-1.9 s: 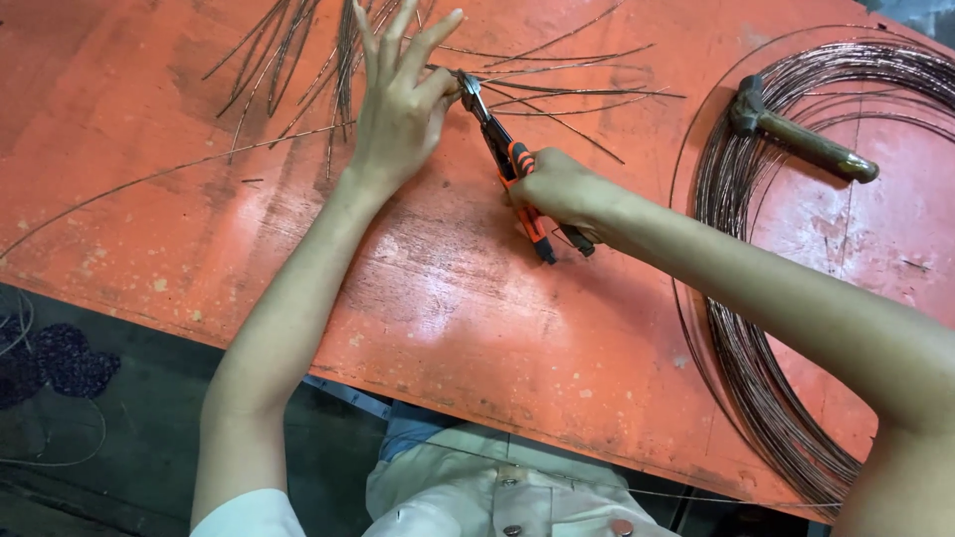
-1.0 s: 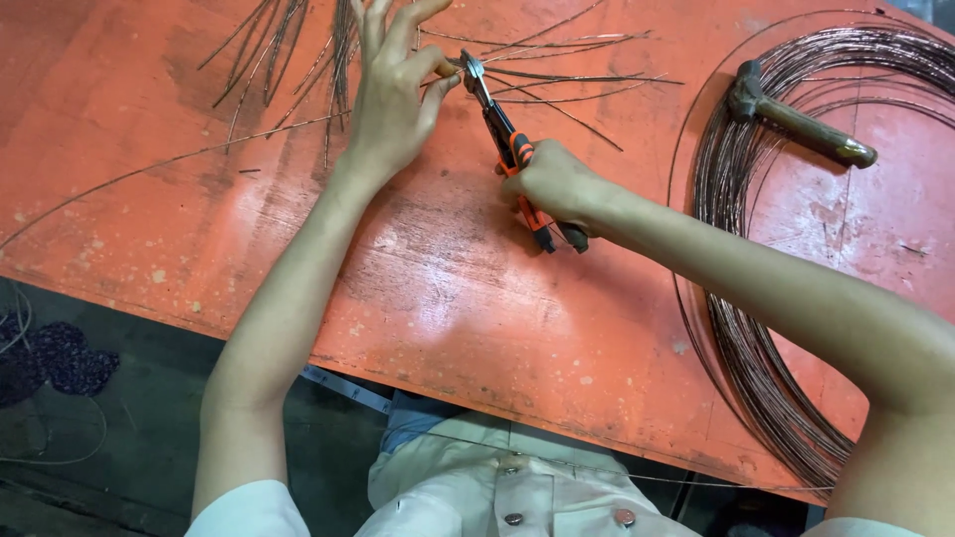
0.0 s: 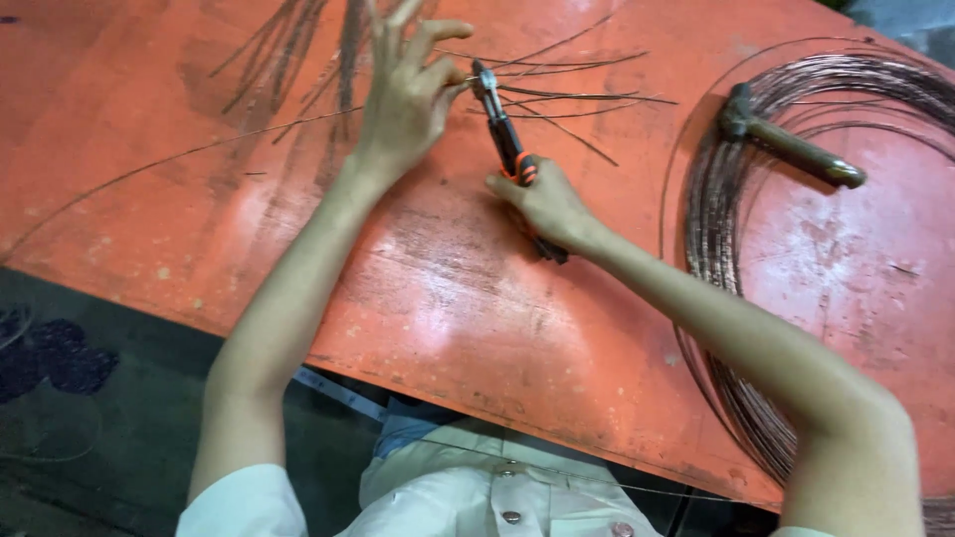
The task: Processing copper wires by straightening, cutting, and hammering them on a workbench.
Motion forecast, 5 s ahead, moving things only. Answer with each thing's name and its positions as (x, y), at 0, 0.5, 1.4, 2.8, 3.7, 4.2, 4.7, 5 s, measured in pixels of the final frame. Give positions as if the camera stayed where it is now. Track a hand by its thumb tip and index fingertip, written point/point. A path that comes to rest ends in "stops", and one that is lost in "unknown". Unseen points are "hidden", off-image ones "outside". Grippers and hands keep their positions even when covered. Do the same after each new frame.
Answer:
orange and black wire cutters: (509, 149) (578, 171) (614, 201) stops
long copper wire strand: (246, 136) (251, 134) (344, 125) (284, 82) (297, 62) (368, 82) (382, 72) (376, 70)
left hand: (472, 77)/(454, 85) (467, 85)/(455, 93) (587, 128)/(583, 140) (535, 103)/(504, 115) (477, 70)/(448, 69) (510, 82)/(487, 85) (480, 84)/(484, 72) (478, 83)/(483, 70)
right hand: (489, 177)/(515, 185) (557, 196)/(590, 195) (595, 156)/(589, 157) (595, 155)/(604, 164) (630, 133)/(629, 143) (676, 104)/(680, 106) (656, 112)/(670, 116) (654, 114)/(667, 118)

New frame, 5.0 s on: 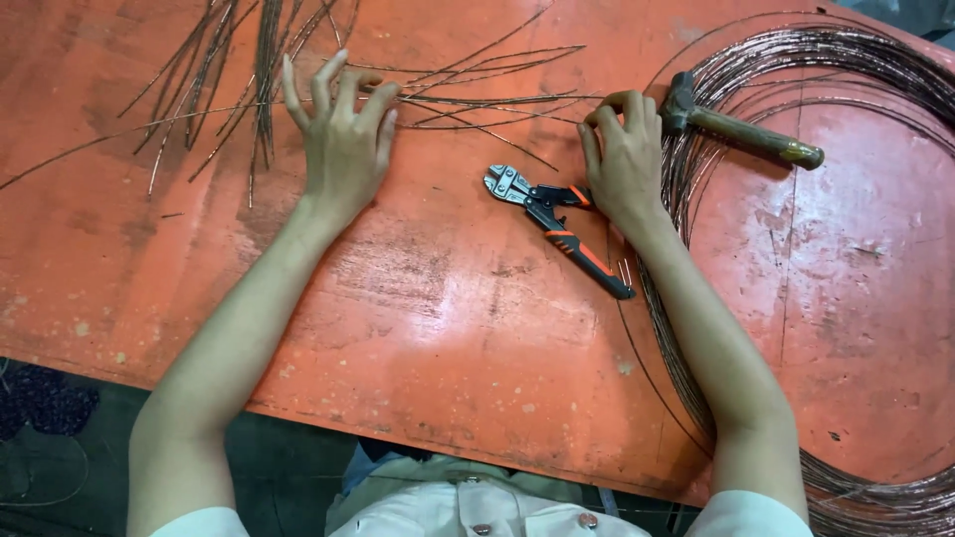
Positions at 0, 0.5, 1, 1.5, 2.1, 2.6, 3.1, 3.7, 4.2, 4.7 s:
long copper wire strand: (276, 103) (278, 101) (276, 93) (274, 79) (267, 131) (289, 146) (277, 133) (275, 128) (280, 132) (284, 132)
short copper wire piece: hidden hidden hidden hidden hidden hidden (483, 105) (452, 91) (456, 97) (457, 98)
left hand: (393, 105)/(396, 91) (392, 99)/(398, 91) (392, 87)/(395, 90) (357, 68)/(355, 66) (388, 98)/(372, 97) (407, 110)/(396, 107) (395, 99)/(376, 77) (388, 92)/(374, 90) (380, 93)/(379, 91) (391, 96)/(383, 94)
right hand: (583, 121)/(597, 124) (581, 124)/(593, 127) (578, 126)/(589, 126) (582, 124)/(593, 126) (581, 123)/(582, 100) (564, 132)/(540, 108) (534, 127)/(541, 125) (542, 103)/(519, 100) (537, 93)/(534, 92) (543, 96)/(531, 94)

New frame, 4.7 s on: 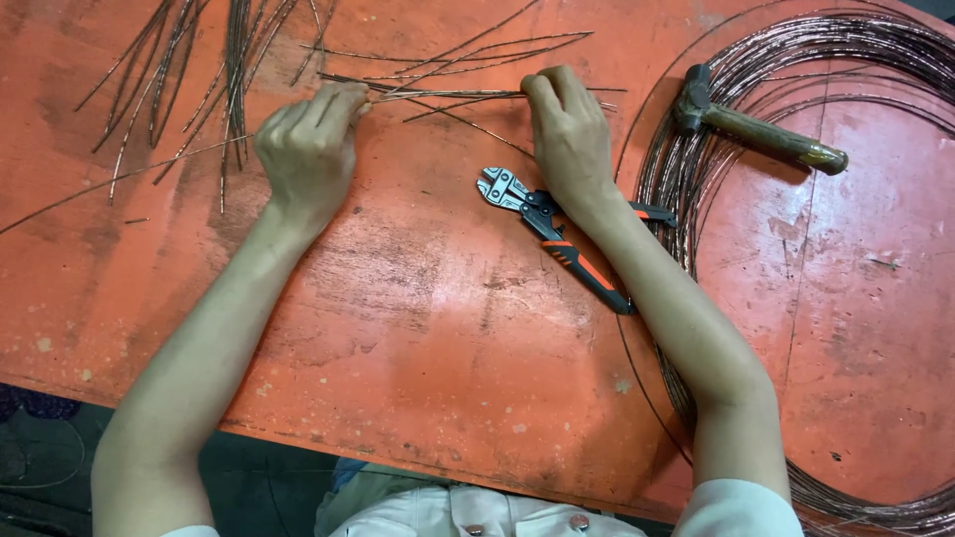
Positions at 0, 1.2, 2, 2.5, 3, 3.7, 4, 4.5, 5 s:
right hand: (544, 95)/(531, 94) (534, 103)/(526, 95) (530, 101)/(524, 96) (529, 100)/(524, 99) (529, 100)/(524, 98) (531, 112)/(520, 98) stops

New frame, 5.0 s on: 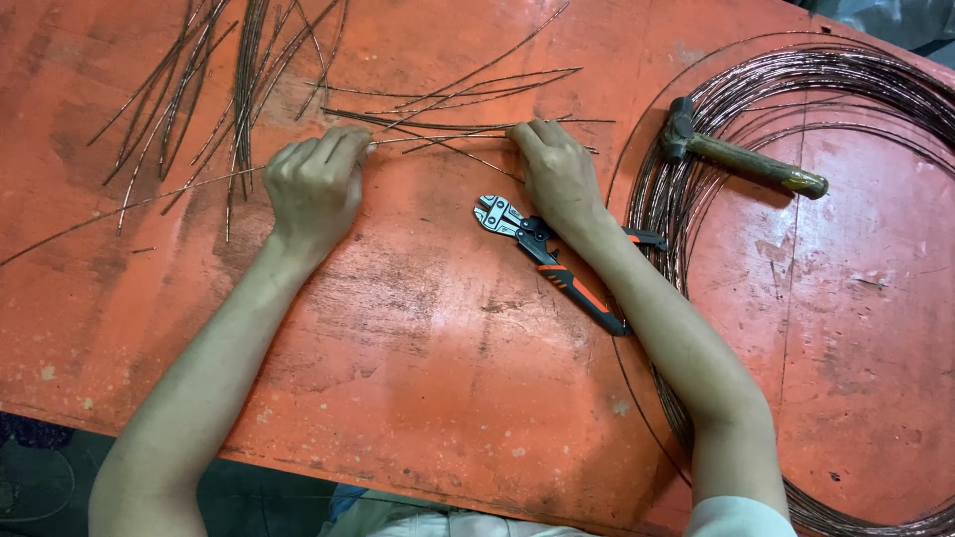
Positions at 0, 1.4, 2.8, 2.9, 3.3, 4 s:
left hand: (363, 138)/(365, 139) (377, 143)/(370, 146) (392, 159)/(377, 136) (386, 157)/(374, 140) (388, 153)/(377, 142) (367, 152)/(383, 139)

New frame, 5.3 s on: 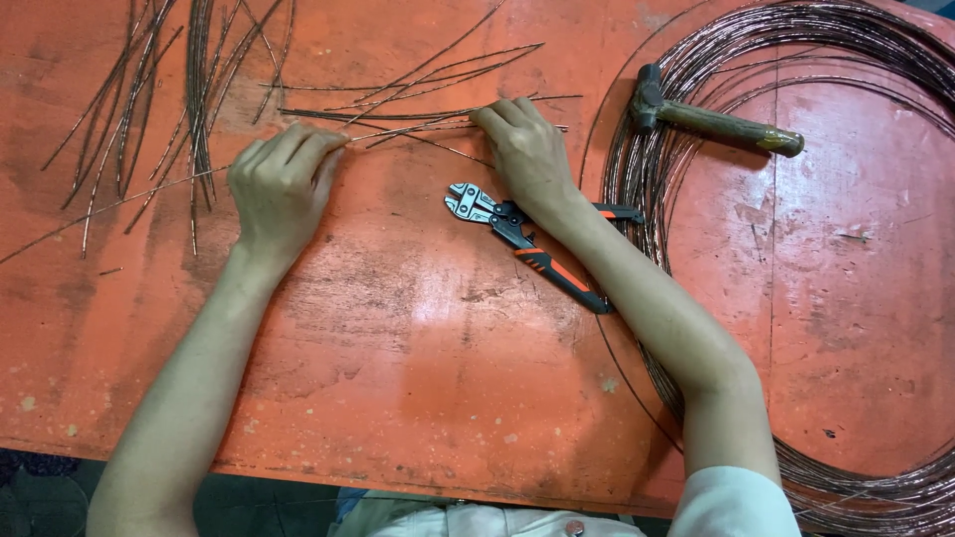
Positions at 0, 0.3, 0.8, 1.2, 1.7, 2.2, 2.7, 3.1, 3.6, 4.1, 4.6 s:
right hand: (490, 120)/(475, 113) (485, 121)/(473, 121) (489, 122)/(468, 119) (497, 125)/(471, 115) (498, 128)/(469, 117) (497, 118)/(471, 114) (498, 120)/(473, 117) (477, 129)/(473, 118) (484, 122)/(487, 122) stops

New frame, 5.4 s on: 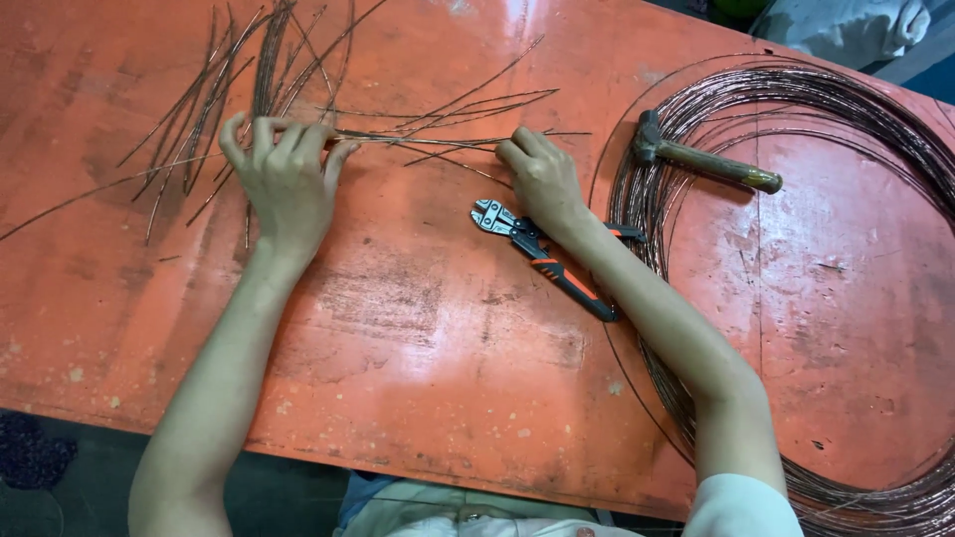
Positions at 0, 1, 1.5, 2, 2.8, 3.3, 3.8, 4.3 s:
orange and black wire cutters: (537, 243) (537, 243) (537, 243) (539, 243) (544, 227) (464, 178) (438, 191) (426, 228)
short copper wire piece: (425, 143) (450, 157) (494, 153) stops
left hand: (355, 142)/(331, 134) (374, 154)/(345, 152) stops
right hand: (503, 150)/(506, 159) (526, 158)/(528, 157) (533, 202)/(550, 165) (563, 312)/(568, 212) (552, 258)/(569, 206) (478, 249)/(451, 213) (434, 240)/(420, 234) (426, 267)/(416, 270)

